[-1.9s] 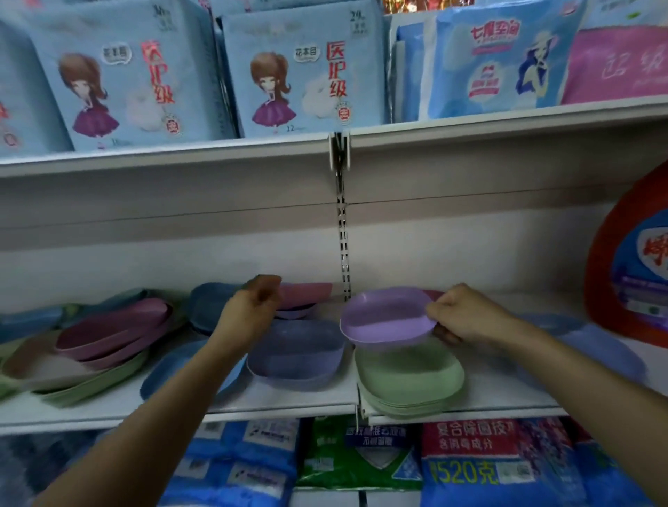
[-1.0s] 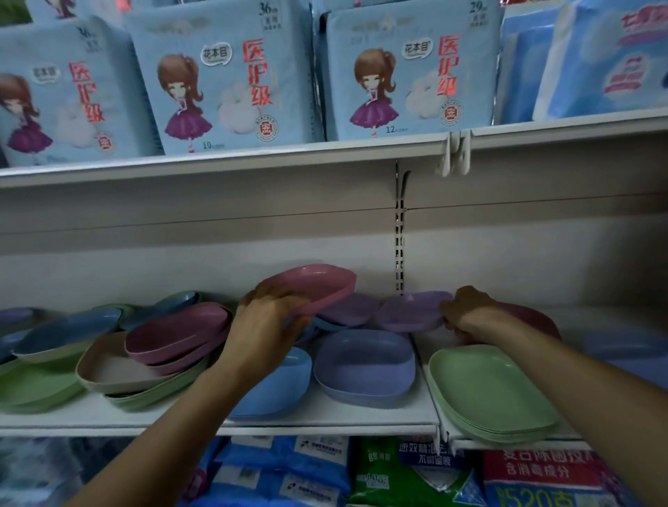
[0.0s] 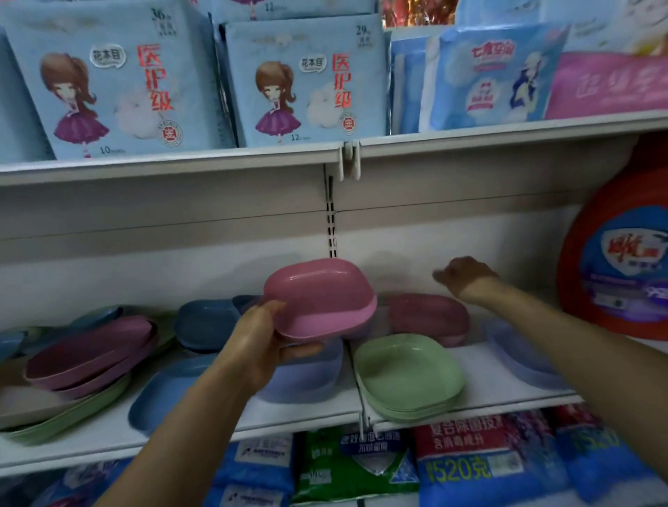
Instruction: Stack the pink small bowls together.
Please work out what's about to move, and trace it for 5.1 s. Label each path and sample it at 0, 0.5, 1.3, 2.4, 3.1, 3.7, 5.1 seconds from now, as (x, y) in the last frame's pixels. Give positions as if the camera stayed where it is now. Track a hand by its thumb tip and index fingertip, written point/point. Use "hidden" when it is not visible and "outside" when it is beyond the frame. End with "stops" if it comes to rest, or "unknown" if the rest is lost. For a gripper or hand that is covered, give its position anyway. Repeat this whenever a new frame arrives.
pink small bowl: (319, 299) (305, 313) hidden hidden hidden hidden hidden
pink small bowl: (428, 318) (433, 293) (89, 454) outside outside hidden hidden
pink small bowl: (89, 350) (89, 350) (89, 350) (91, 353) outside outside hidden
pink small bowl: (107, 376) (107, 376) (107, 376) (107, 376) (107, 366) (107, 357) (5, 463)
left hand: (290, 306)/(296, 303) (280, 323)/(283, 304) (71, 437)/(112, 413) outside outside outside outside
right hand: (431, 268)/(447, 284) (459, 282)/(469, 272) (218, 356)/(197, 339) (137, 332)/(146, 327) outside (123, 347)/(144, 374) (16, 415)/(41, 428)

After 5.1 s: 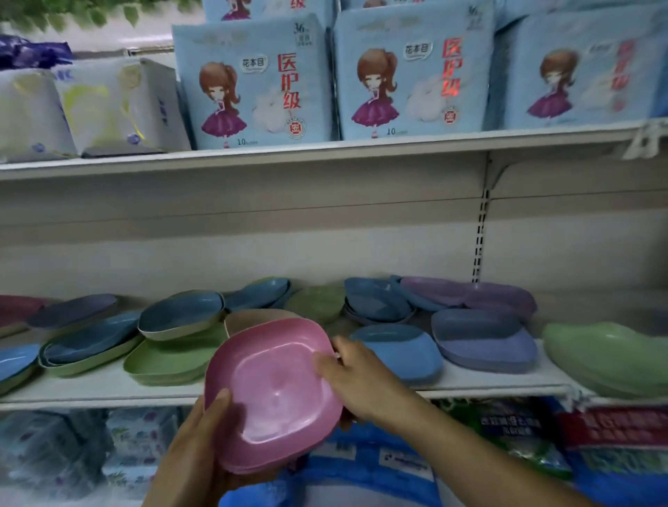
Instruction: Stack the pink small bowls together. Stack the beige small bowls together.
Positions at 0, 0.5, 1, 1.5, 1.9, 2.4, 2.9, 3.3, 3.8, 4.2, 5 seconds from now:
pink small bowl: (274, 391) (258, 419) (119, 417) outside outside outside outside outside outside hidden hidden
pink small bowl: (16, 309) (16, 309) (16, 309) (16, 309) (16, 309) outside outside outside outside outside outside
left hand: (233, 389)/(245, 375) (192, 409)/(237, 411) (33, 422)/(86, 429) outside outside outside outside outside outside outside outside
right hand: (312, 349)/(317, 364) (296, 349)/(281, 371) (159, 353)/(158, 373) outside outside outside outside outside outside outside outside

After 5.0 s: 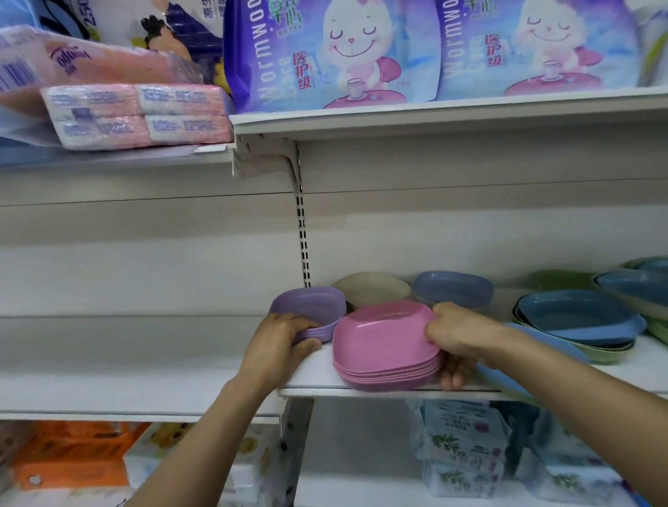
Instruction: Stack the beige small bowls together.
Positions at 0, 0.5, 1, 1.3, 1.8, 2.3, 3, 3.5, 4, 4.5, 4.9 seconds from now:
stack of purple bowls: (309, 312) (307, 306) (312, 316) (305, 315) (288, 309) stops
beige small bowl: (372, 289) (372, 289) (372, 289) (373, 283) (412, 237) (388, 269) (373, 291) (420, 340) (409, 343) hidden hidden
dark periwinkle-blue small bowl: (453, 287) (453, 287) (453, 287) (453, 287) (453, 287) (453, 287) (460, 240) (420, 285) (437, 223) (464, 296) (463, 296)
beige small bowl: (455, 307) (455, 307) (455, 307) (455, 307) (455, 307) (455, 307) (445, 263) (413, 337) (392, 297) (396, 298) (480, 298)
left hand: (321, 342)/(319, 336) (317, 315)/(320, 305) (336, 282)/(330, 269) (340, 293)/(330, 283) (372, 230)/(382, 241) (355, 265)/(362, 264) (344, 281)/(353, 283) (362, 270)/(403, 277) (348, 281)/(369, 280) (375, 301)/(386, 296) (477, 288)/(482, 289)
right hand: (444, 336)/(432, 355) (416, 295)/(433, 314) (402, 272)/(415, 280) (413, 265)/(413, 268) (456, 237)/(458, 247) (496, 266)/(512, 283) (499, 262)/(521, 261) (467, 266)/(493, 267) (488, 240)/(486, 245) (487, 278)/(499, 289) (547, 268)/(549, 294)

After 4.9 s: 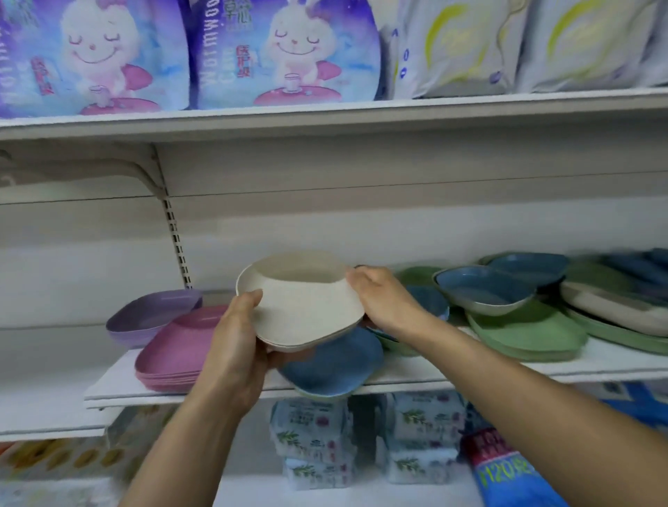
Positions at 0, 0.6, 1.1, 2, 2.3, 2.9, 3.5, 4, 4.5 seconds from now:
beige small bowl: (301, 299) (388, 310) (425, 323) (438, 379) hidden hidden hidden hidden hidden
blue small bowl: (484, 285) (485, 285) (490, 257) (445, 279) (462, 215) (402, 292) (403, 305) (401, 306) (407, 314)
beige small bowl: (488, 308) (484, 308) (477, 292) (436, 347) (307, 310) (228, 328) (234, 322) (251, 320) (318, 319)
left hand: (264, 292)/(278, 292) (349, 296)/(359, 299) (390, 307)/(397, 311) (407, 317)/(419, 317) (277, 308)/(301, 303) (219, 352)/(213, 338) (228, 343)/(223, 332) (243, 339)/(247, 328) (305, 333)/(306, 323)
right hand: (347, 269)/(347, 293) (533, 271)/(546, 306) (546, 274)/(551, 279) (491, 263)/(491, 272) (497, 224)/(507, 235) (428, 279)/(441, 279) (440, 304)/(446, 311) (434, 311)/(436, 310) (402, 256)/(390, 292)

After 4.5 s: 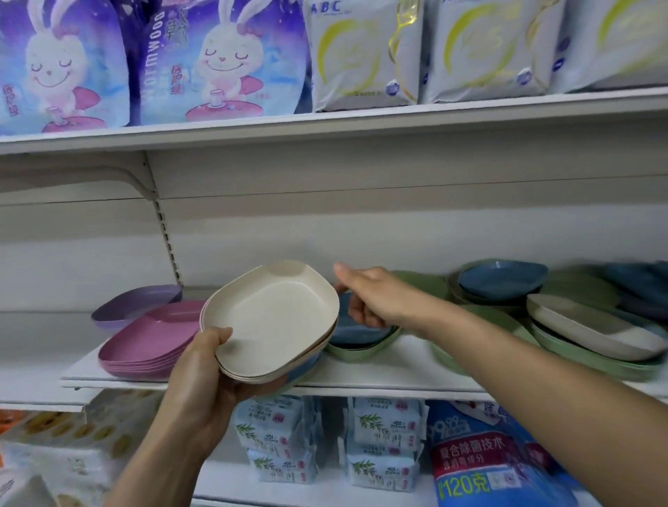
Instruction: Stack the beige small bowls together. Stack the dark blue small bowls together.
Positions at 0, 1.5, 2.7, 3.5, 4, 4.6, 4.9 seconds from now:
dark periwinkle-blue small bowl: (282, 296) (282, 296) (282, 296) (282, 296) (282, 296) (311, 260) (310, 247)
beige small bowl: (270, 319) (546, 369) hidden hidden hidden hidden hidden
beige small bowl: (595, 325) (632, 324) (587, 388) (245, 340) (183, 254) (241, 275) (249, 287)
left hand: (232, 331)/(242, 322) (503, 359)/(508, 353) (511, 381)/(520, 368) (197, 346)/(216, 338) (141, 260)/(160, 264) (206, 266)/(213, 269) (218, 277)/(218, 281)
right hand: (335, 262)/(329, 297) outside (620, 337)/(633, 384) (321, 289)/(315, 324) (312, 272)/(322, 281) (352, 257)/(354, 263) (354, 250)/(353, 257)

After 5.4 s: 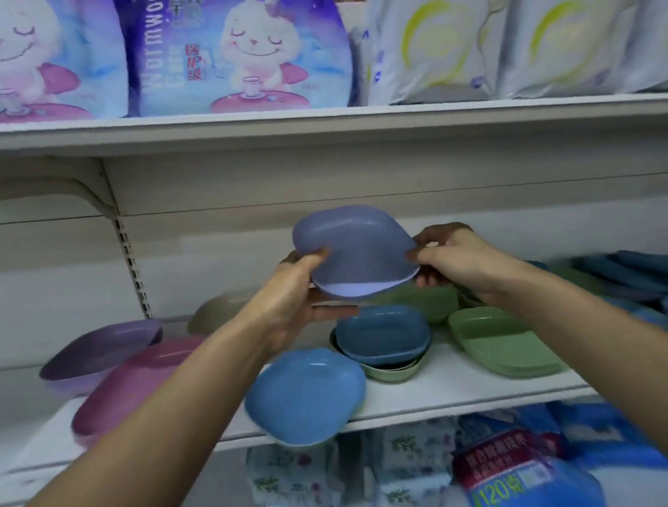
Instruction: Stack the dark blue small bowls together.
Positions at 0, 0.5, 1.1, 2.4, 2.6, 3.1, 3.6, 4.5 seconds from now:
dark periwinkle-blue small bowl: (356, 251) (479, 309) (590, 342) outside outside outside outside hidden
left hand: (327, 244)/(338, 245) (431, 300)/(431, 298) (523, 322)/(525, 323) outside/(652, 263) outside outside outside outside
right hand: (408, 254)/(404, 264) (630, 256)/(623, 273) (636, 329)/(638, 345) outside outside outside outside outside

